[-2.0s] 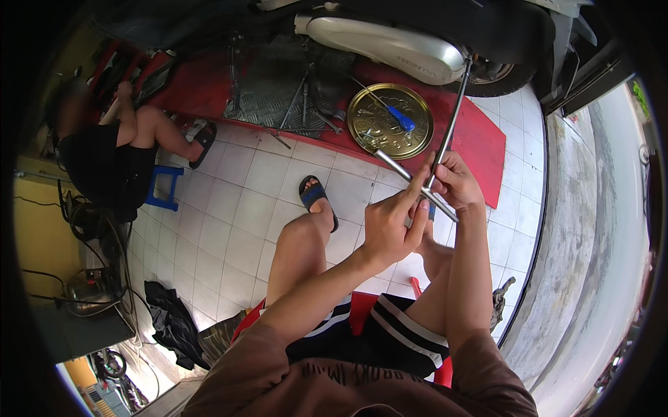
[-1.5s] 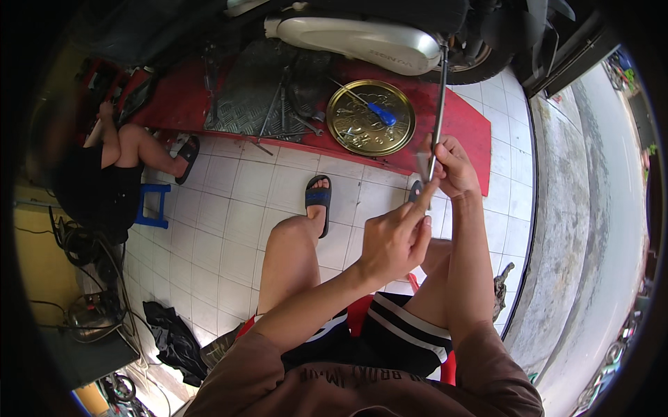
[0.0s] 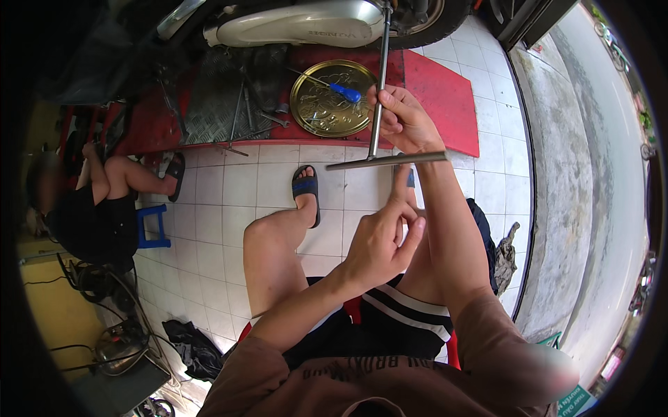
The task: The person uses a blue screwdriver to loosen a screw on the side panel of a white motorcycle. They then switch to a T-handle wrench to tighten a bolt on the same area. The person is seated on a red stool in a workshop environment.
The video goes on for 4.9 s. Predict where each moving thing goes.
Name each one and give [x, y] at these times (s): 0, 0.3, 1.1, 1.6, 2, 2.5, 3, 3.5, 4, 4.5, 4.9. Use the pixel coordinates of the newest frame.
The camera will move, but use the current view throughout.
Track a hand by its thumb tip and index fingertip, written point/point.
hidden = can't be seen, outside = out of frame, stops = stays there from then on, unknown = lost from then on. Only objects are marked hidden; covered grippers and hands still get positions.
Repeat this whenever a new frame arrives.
steel T-handle socket wrench: [378, 113] [375, 107] [380, 105] [382, 103] [383, 108] [385, 107] [377, 102] [375, 106] [394, 107] [407, 101] [421, 98]
left hand: [415, 219]/[397, 162] [416, 220]/[388, 167] [413, 221]/[386, 168] [418, 224]/[388, 165] [413, 211]/[382, 155] [410, 213]/[400, 156] [391, 199]/[346, 156] [395, 205]/[351, 142] [414, 227]/[413, 176] [404, 208]/[391, 146] [353, 97]/[347, 100]
right hand: [382, 88]/[371, 101] [379, 85]/[370, 96] [386, 81]/[373, 86] [391, 77]/[377, 82] [392, 75]/[377, 80] [395, 73]/[379, 77] [386, 75]/[374, 76] [388, 72]/[375, 73] [401, 63]/[384, 67] [416, 63]/[393, 69] [418, 64]/[408, 75]

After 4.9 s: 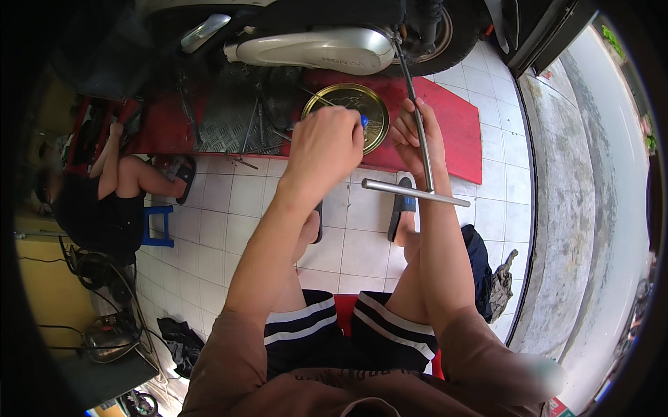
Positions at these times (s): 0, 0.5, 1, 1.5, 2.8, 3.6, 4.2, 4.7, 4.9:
steel T-handle socket wrench: [421, 130] [463, 158] [448, 155] [419, 140] [369, 141] [371, 139] [373, 138] [357, 145] [358, 142]
left hand: [357, 127]/[352, 129] [394, 44]/[398, 37] [355, 113]/[344, 112] [361, 157]/[379, 152] [376, 198]/[372, 191] [388, 187]/[374, 196] [377, 167]/[401, 174] [325, 184]/[303, 166] [364, 206]/[365, 176]
right hand: [420, 97]/[410, 107] [466, 123]/[463, 137] [451, 123]/[452, 137] [422, 123]/[417, 134] [370, 113]/[367, 128] [370, 111]/[366, 126] [372, 153]/[367, 164] [356, 149]/[356, 155] [356, 140]/[354, 148]

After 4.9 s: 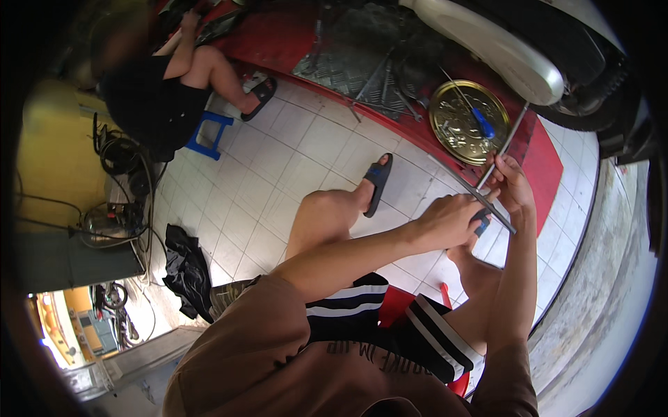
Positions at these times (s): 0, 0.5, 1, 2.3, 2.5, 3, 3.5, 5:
left hand: [478, 222]/[492, 194] [468, 207]/[459, 212] [465, 202]/[449, 172] [475, 239]/[471, 186] [473, 255]/[475, 212] [471, 254]/[472, 221] [473, 216]/[492, 193] [482, 253]/[500, 210]
right hand: [496, 155]/[490, 161] [496, 150]/[488, 158] [483, 175]/[476, 181] [493, 153]/[493, 166] [492, 153]/[493, 166] [497, 151]/[494, 159] [506, 146]/[500, 153] [504, 151]/[498, 163]

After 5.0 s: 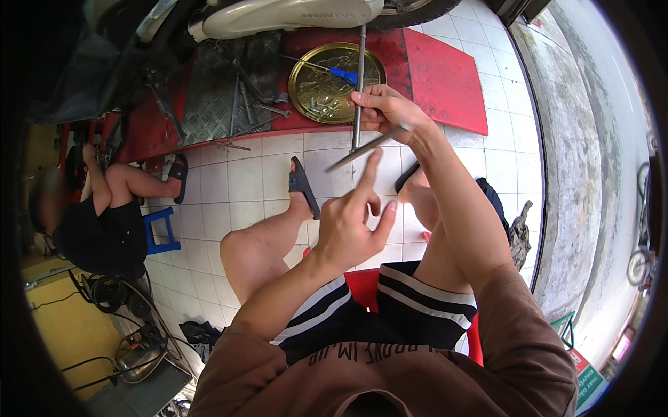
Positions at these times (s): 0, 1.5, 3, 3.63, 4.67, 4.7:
steel T-handle socket wrench: [358, 102] [358, 98] [426, 92] [401, 102] [312, 106] [312, 106]
left hand: [388, 202]/[373, 150] [378, 192]/[350, 146] [338, 28]/[350, 22] [317, 93]/[332, 102] [317, 165]/[302, 166] [316, 165]/[302, 165]
right hand: [352, 91]/[354, 106] [358, 75]/[357, 87] [428, 70]/[429, 84] [405, 75]/[405, 91] [314, 81]/[319, 100] [314, 80]/[319, 100]

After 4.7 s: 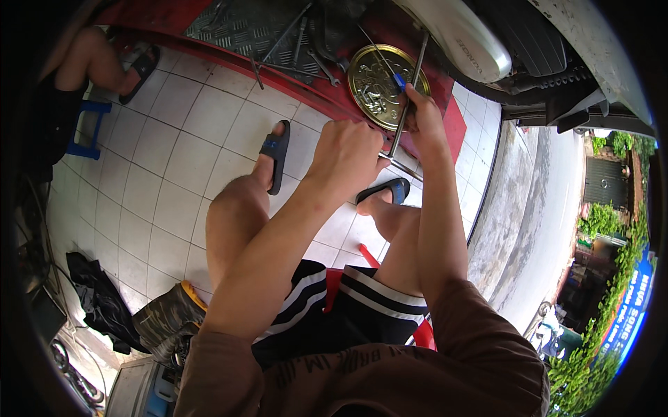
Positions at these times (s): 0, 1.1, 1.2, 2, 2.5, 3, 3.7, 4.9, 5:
steel T-handle socket wrench: [406, 108] [418, 98] [414, 106] [414, 97] [410, 108] [414, 94] [412, 99] stops
left hand: [383, 162]/[366, 152] [399, 151]/[373, 140] [400, 158]/[369, 152] [419, 138]/[420, 168] [402, 175]/[384, 137] [419, 183]/[405, 126] [406, 175]/[369, 117] [418, 176]/[384, 117] [414, 189]/[381, 142]
right hand: [410, 85]/[403, 103] [422, 75]/[413, 90] [415, 78]/[411, 95] [419, 110]/[407, 110] [419, 104]/[403, 113] [405, 88]/[391, 97] [412, 86]/[398, 91] [415, 81]/[402, 84] [416, 82]/[404, 84]

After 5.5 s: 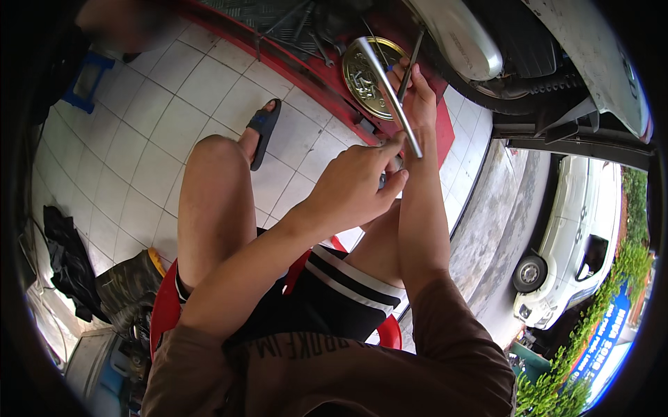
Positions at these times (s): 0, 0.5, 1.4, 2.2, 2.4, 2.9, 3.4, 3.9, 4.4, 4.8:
steel T-handle socket wrench: [408, 75] [395, 71] [389, 68] [388, 77] [392, 68] [397, 76] [392, 88] [387, 87] [353, 89] [339, 89]
left hand: [400, 176]/[401, 131] [394, 163]/[391, 99] [356, 123]/[331, 84] [373, 110]/[343, 93] [370, 110]/[357, 114] [367, 116]/[361, 119] [367, 137]/[358, 134] [365, 127]/[354, 126] [354, 131]/[343, 132] [360, 129]/[341, 131]
right hand: [416, 64]/[404, 62] [404, 62]/[394, 62] [404, 56]/[393, 60] [400, 61]/[391, 69] [409, 50]/[400, 52] [430, 35]/[424, 34] [427, 42]/[417, 38] [428, 30]/[420, 29] [421, 27]/[420, 30] [428, 32]/[423, 30]

